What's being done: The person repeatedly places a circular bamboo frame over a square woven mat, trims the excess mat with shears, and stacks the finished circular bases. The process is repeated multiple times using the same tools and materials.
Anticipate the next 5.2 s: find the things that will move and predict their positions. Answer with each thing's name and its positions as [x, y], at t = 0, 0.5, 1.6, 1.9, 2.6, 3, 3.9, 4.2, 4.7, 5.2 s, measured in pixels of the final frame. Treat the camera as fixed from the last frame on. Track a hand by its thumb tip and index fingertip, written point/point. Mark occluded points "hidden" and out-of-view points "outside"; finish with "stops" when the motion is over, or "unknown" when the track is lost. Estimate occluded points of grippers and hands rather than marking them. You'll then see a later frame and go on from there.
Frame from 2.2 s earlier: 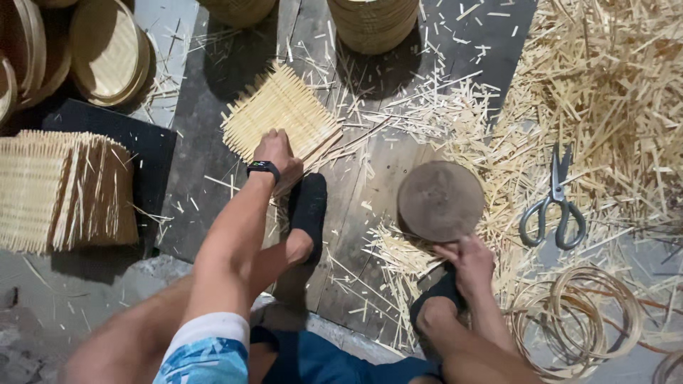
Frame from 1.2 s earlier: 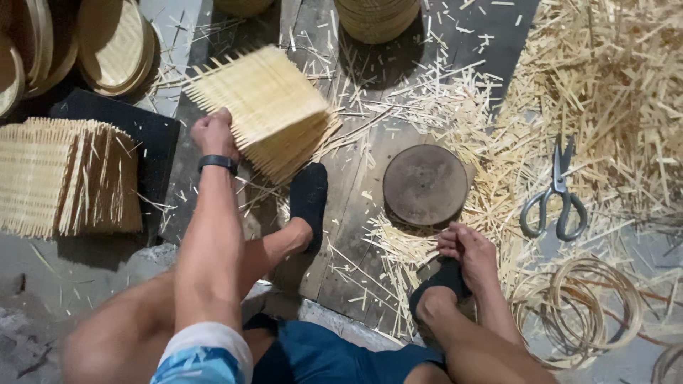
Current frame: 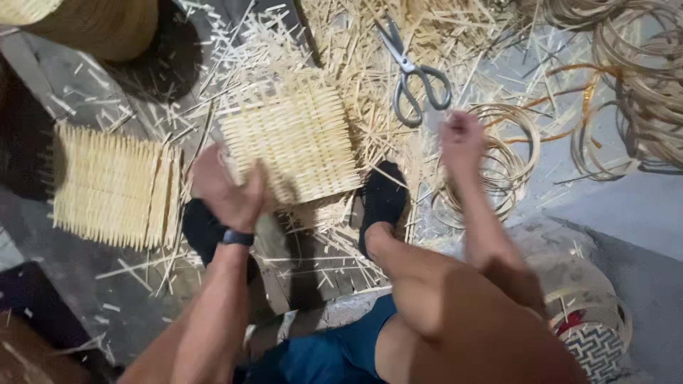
circular bamboo hoop: hidden [479, 162] [392, 241] [351, 272] [285, 179] [276, 182] [288, 142] [289, 144] [296, 147] [297, 148]
left hand: [254, 158]/[232, 143] [356, 234]/[364, 214] [306, 182]/[344, 182] [249, 143]/[284, 204] [200, 133]/[221, 157] [202, 132]/[193, 161] [240, 154]/[235, 147] [239, 150]/[236, 145] [247, 149]/[242, 147] [249, 152]/[242, 147]
right hand: [442, 131]/[452, 122] [457, 169]/[465, 163] [356, 177]/[357, 160] [294, 203]/[305, 198] [336, 112]/[338, 140] [322, 111]/[350, 142] [333, 128]/[337, 120] [333, 127]/[337, 120] [337, 131]/[341, 124] [325, 131]/[338, 116]

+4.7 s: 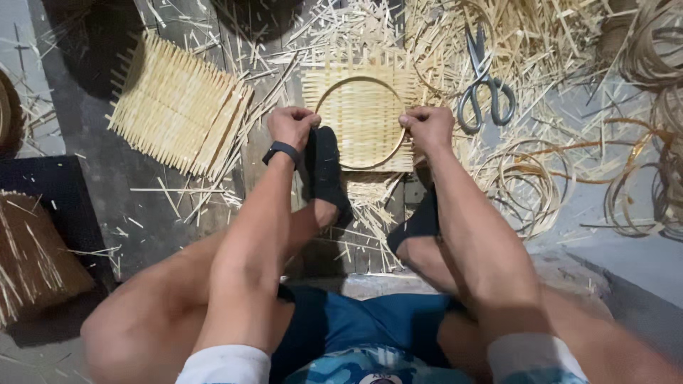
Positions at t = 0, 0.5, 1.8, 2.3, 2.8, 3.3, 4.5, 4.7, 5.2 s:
square woven bamboo mat: [360, 115] [360, 115] [367, 109] [384, 106] [380, 121] [374, 111] [371, 138] [371, 131] [371, 110]
circular bamboo hoop: [361, 123] [363, 122] [366, 121] [377, 108] hidden hidden hidden hidden hidden
round wooden mold: hidden hidden hidden [377, 124] [372, 120] [371, 116] [370, 146] [371, 135] [371, 113]
large metal shears: [481, 79] [481, 79] [481, 79] [481, 79] [481, 79] [481, 79] [481, 79] [484, 73] [470, 123]
left hand: [315, 114]/[310, 111] [316, 117]/[311, 111] [359, 70]/[351, 85] [377, 96]/[370, 76] [364, 155]/[372, 123] [387, 142]/[372, 98] [374, 120]/[359, 106] [375, 142]/[363, 103] [398, 135]/[371, 88]
right hand: [402, 116]/[408, 111] [397, 111]/[411, 101] [377, 73]/[377, 75] [518, 57]/[518, 66] [458, 116]/[462, 98] [499, 136]/[513, 125] [391, 129]/[400, 119] [456, 110]/[477, 98] [456, 164]/[471, 156]

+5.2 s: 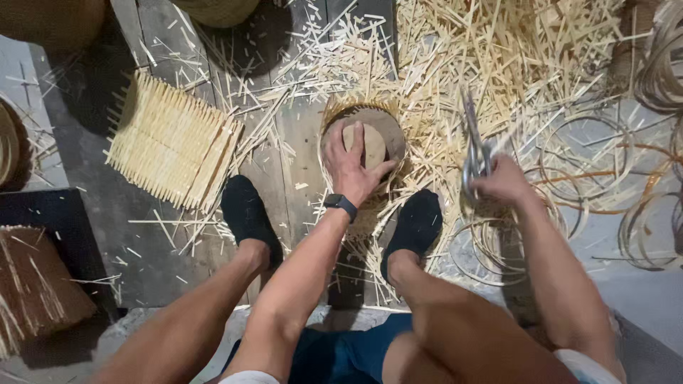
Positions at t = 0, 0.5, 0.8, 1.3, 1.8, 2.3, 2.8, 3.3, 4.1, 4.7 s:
square woven bamboo mat: [362, 141] [367, 142] [370, 141] [371, 146] [369, 150] [370, 152] [364, 152] [361, 154] hidden hidden
round wooden mold: [363, 144] [369, 145] [371, 144] [372, 150] [369, 152] [371, 157] [365, 155] [362, 158] [365, 161] [359, 164]
large metal shears: [474, 149] [431, 157] [427, 140] [438, 134] [438, 133] [431, 136] [416, 133] [412, 130] [414, 131] [422, 136]
left hand: [394, 164]/[360, 121] [397, 163]/[363, 124] [394, 167]/[368, 124] [383, 182]/[383, 130] [387, 169]/[368, 120] [383, 187]/[388, 132] [386, 180]/[370, 128] [367, 194]/[384, 141] [383, 191]/[388, 138] [363, 204]/[389, 159]
right hand: [465, 186]/[483, 175] [436, 172]/[454, 167] [435, 152]/[457, 142] [450, 149]/[464, 142] [457, 143]/[464, 134] [452, 142]/[461, 137] [447, 141]/[452, 131] [446, 142]/[447, 131] [436, 149]/[443, 134] [440, 145]/[448, 133]

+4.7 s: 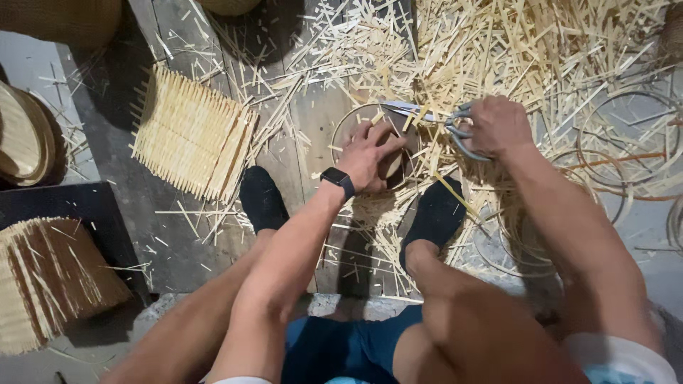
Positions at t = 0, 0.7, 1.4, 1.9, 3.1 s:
large metal shears: [440, 118] [557, 165] [528, 11] [527, 113] [516, 103]
pile of bamboo scraps: [512, 53] [512, 53] [578, 10] [561, 23] [561, 23]
left hand: [378, 190]/[404, 142] [405, 156]/[379, 111] [425, 198]/[369, 197] [486, 118]/[481, 93] [347, 151]/[335, 150]
right hand: [460, 127]/[469, 114] [558, 180]/[578, 175] [535, 21]/[560, 18] [519, 132]/[538, 129] [420, 166]/[418, 167]

